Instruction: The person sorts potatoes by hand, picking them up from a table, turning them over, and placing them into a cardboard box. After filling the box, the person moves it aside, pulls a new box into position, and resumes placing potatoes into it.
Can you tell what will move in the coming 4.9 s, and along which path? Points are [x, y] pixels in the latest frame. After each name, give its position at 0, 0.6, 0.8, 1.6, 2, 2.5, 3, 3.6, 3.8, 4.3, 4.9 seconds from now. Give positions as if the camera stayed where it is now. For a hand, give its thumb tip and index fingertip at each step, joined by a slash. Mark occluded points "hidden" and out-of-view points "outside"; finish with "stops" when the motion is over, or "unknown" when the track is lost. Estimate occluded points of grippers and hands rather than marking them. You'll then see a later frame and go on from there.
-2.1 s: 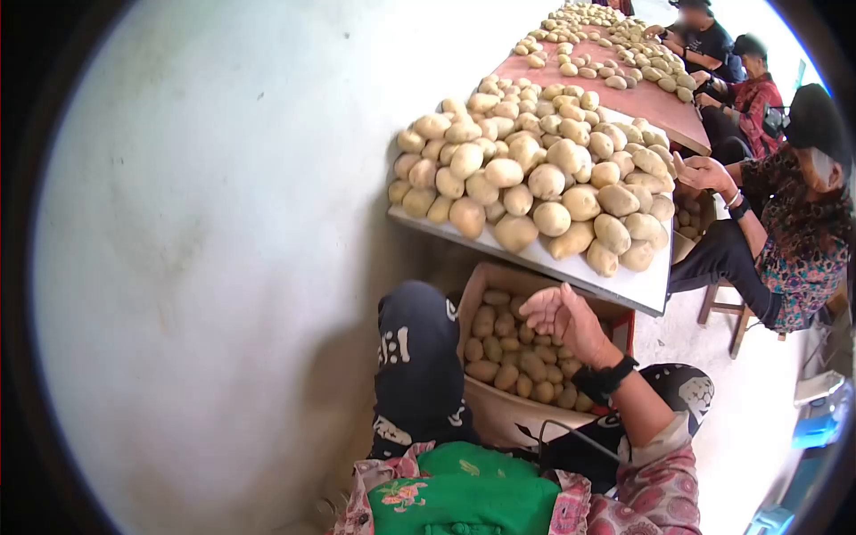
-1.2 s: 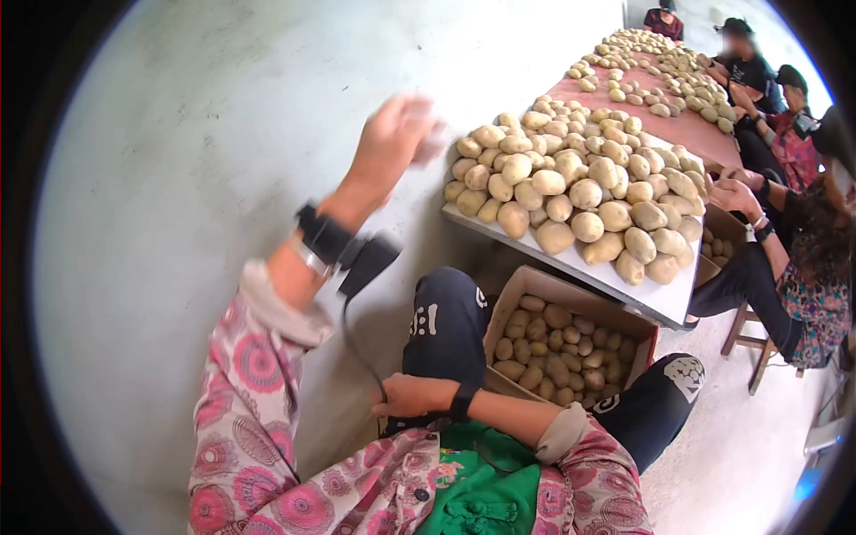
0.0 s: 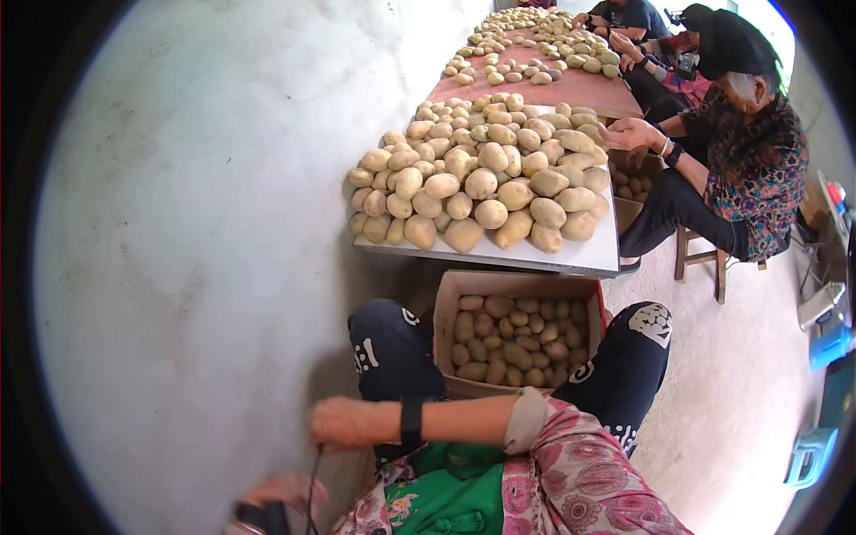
large oblong potato: [547, 213] [547, 213] [547, 213] [546, 212] [566, 219] [496, 357] [473, 278] hidden hidden hidden hidden
pale oval potato: [576, 199] [576, 199] [576, 199] [576, 199] [576, 199] [576, 199] [576, 199] [573, 200] [574, 199] [581, 200] [559, 230]
left hand: [303, 466]/[301, 468] [478, 320]/[483, 317] [431, 264]/[439, 258] [475, 251]/[480, 241] [448, 233]/[450, 222] [442, 232]/[440, 227] [443, 236]/[440, 234] [456, 240]/[454, 239] stops
right hand: [330, 449]/[325, 444] [552, 306]/[544, 297] [581, 215]/[585, 205] [540, 220]/[535, 193] [569, 199]/[559, 190] [499, 364]/[489, 356] [501, 264]/[495, 248] [556, 213]/[573, 184] [554, 210]/[573, 186] [563, 209]/[578, 189] [552, 192]/[538, 217]

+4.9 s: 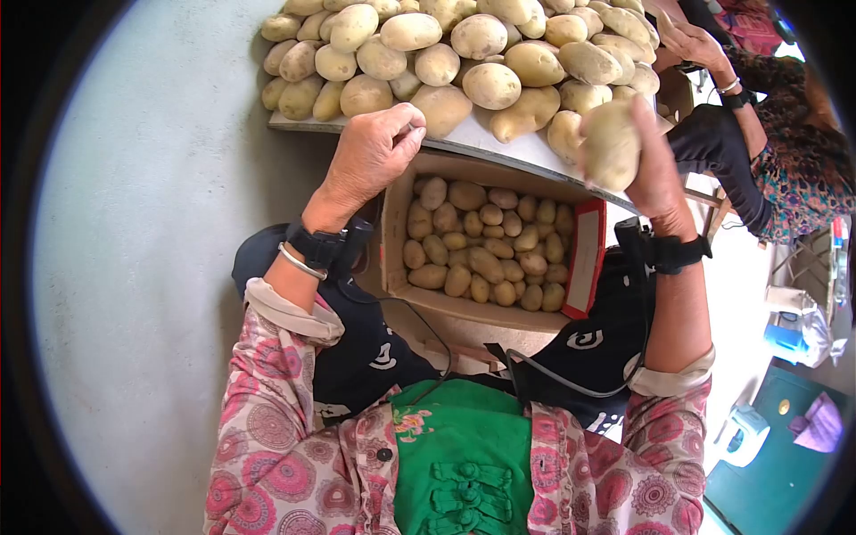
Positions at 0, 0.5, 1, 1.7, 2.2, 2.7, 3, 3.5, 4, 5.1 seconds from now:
tan oval potato: [590, 63] [590, 63] [590, 63] [586, 61] [597, 48] [470, 248] [467, 276] hidden hidden hidden
left hand: [421, 129]/[418, 125] [423, 129]/[421, 125] [434, 132]/[431, 128] [420, 143]/[415, 137] [430, 145]/[427, 139] [427, 135]/[425, 129] [423, 131]/[418, 127] [419, 122]/[421, 102] [494, 117]/[515, 65] [429, 149]/[434, 143]
right hand: [638, 91]/[587, 115] [525, 164]/[519, 152] [613, 80]/[627, 44] [580, 67]/[599, 51] [595, 55]/[608, 34] [479, 278]/[453, 230] [487, 282]/[474, 256] [465, 214]/[462, 195] [505, 190]/[513, 180] [629, 90]/[630, 81]

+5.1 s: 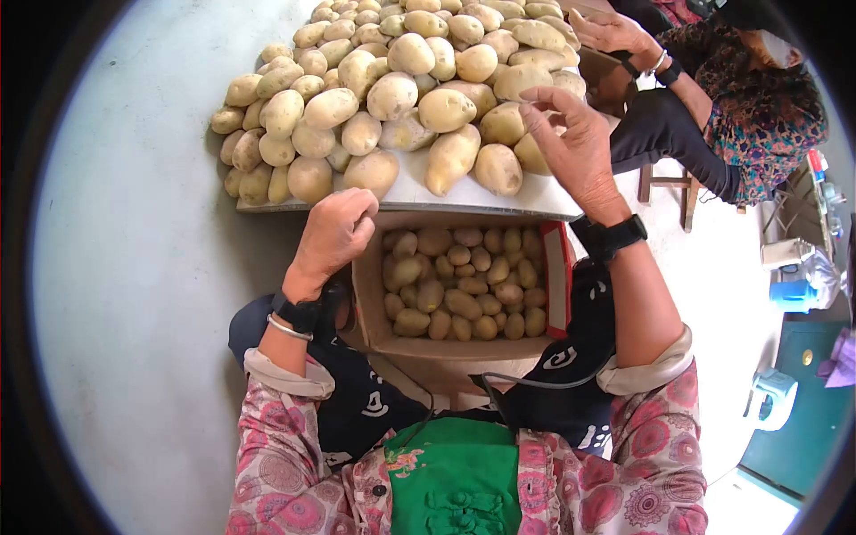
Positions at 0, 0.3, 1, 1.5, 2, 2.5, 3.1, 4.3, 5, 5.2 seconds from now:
yellowish oval potato: [447, 110] [447, 110] [448, 106] [434, 230] hidden hidden hidden hidden hidden hidden
large scarred potato: [392, 96] [392, 96] [392, 96] [392, 96] [392, 96] [392, 96] [392, 96] [682, 263] [672, 285] [668, 282]
left hand: [363, 216]/[366, 211] [352, 213]/[360, 207] [345, 216]/[351, 214] [346, 212]/[352, 210] [348, 210]/[355, 207] [328, 190]/[333, 170] [344, 203]/[328, 168] [281, 236]/[269, 240] unknown
right hand: [525, 110]/[527, 99] [498, 110]/[498, 89] [440, 127]/[444, 84] [414, 257]/[405, 234] [410, 220]/[403, 198] [440, 177]/[437, 167] [427, 141]/[420, 98] [728, 279]/[683, 251] [717, 305]/[667, 275] [713, 301]/[661, 272]

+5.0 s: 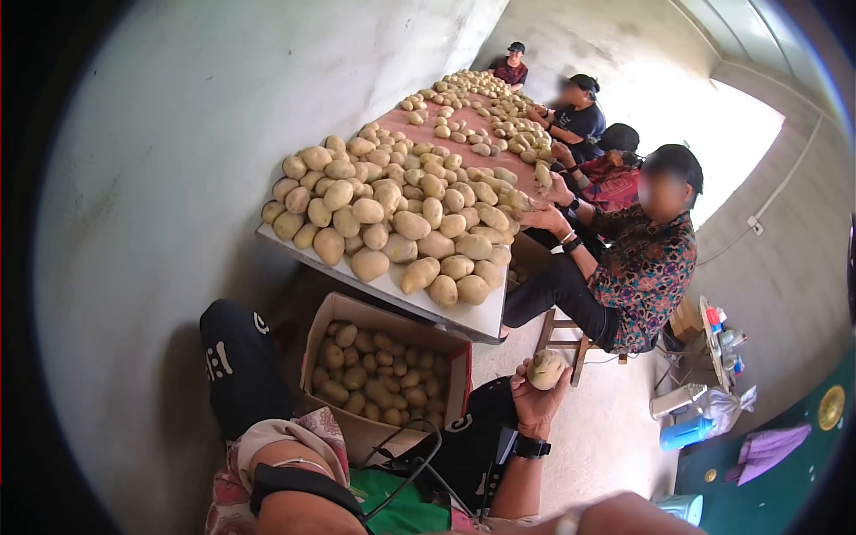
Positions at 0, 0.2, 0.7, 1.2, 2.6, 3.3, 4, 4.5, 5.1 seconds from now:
large scarred potato: [546, 369] [543, 367] [540, 367] [540, 371] hidden [536, 367] [527, 361] hidden hidden
left hand: [461, 518]/[460, 516] [444, 507]/[441, 513] [405, 521]/[395, 531] outside unknown

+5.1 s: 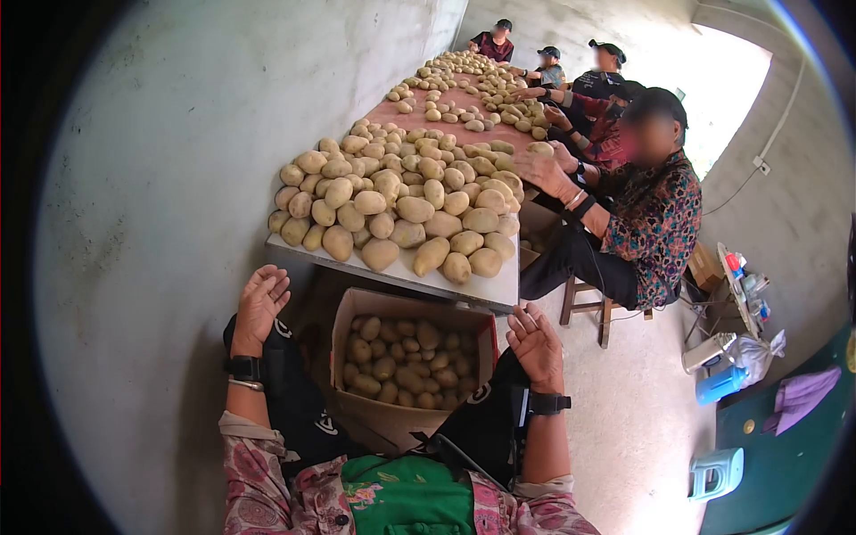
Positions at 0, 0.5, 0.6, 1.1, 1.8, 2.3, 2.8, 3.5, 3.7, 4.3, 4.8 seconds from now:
smooth oval potato: [456, 267] [456, 267] [456, 267] [456, 267] [456, 267] [456, 267] [462, 268] [464, 271] [479, 265] [551, 264] [546, 263]
long tapered yellow potato: [431, 255] [431, 255] [431, 255] [431, 255] [431, 255] [431, 255] [431, 255] [437, 256] [435, 253] [428, 277] [432, 360]
right hand: [544, 317]/[528, 306] [546, 318]/[529, 305] [547, 319]/[530, 305] [547, 318]/[530, 305] [547, 318]/[530, 305] [550, 317]/[533, 305] [462, 284]/[466, 262] [460, 284]/[464, 259] [481, 270]/[483, 251] [562, 246]/[553, 242] [561, 244]/[546, 241]

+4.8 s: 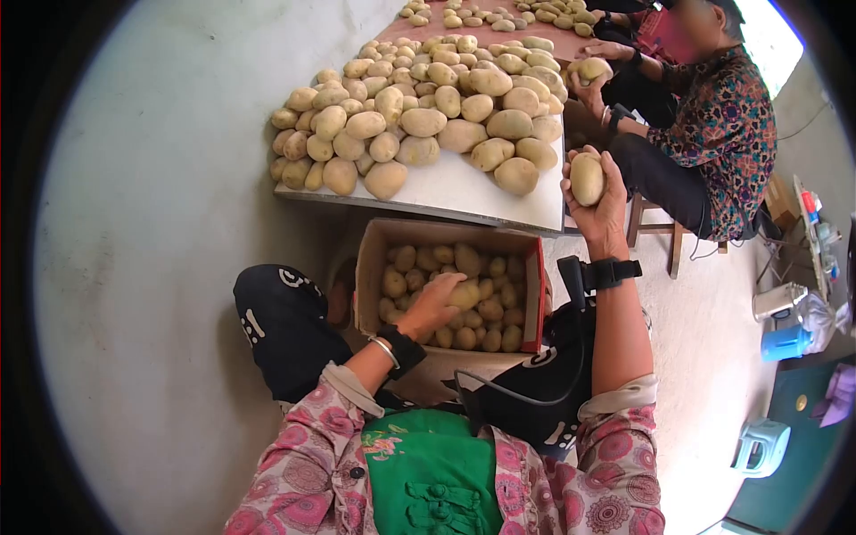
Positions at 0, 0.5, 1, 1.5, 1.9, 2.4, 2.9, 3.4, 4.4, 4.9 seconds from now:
smooth oval potato: [586, 179] [590, 180] [517, 199] [471, 281] [471, 281] hidden hidden hidden hidden hidden
plump tan potato: [516, 175] [516, 175] [516, 175] [516, 175] [516, 169] [513, 180] [513, 199] [495, 276] hidden hidden
left hand: [457, 306]/[462, 275] [289, 205]/[285, 190] [251, 222]/[250, 218] [245, 231]/[247, 228] [253, 228]/[254, 226] [256, 227]/[256, 225] [255, 225]/[257, 224] [260, 223]/[260, 221] [355, 126]/[371, 99] [362, 112]/[381, 91]
right hand: [607, 153]/[588, 148] [613, 154]/[582, 150] [530, 182]/[511, 174] [480, 282]/[476, 265] [524, 156]/[526, 141] [516, 161]/[523, 157] [500, 207]/[513, 182] [497, 287]/[481, 256] [494, 208]/[493, 196] [500, 203]/[500, 190]

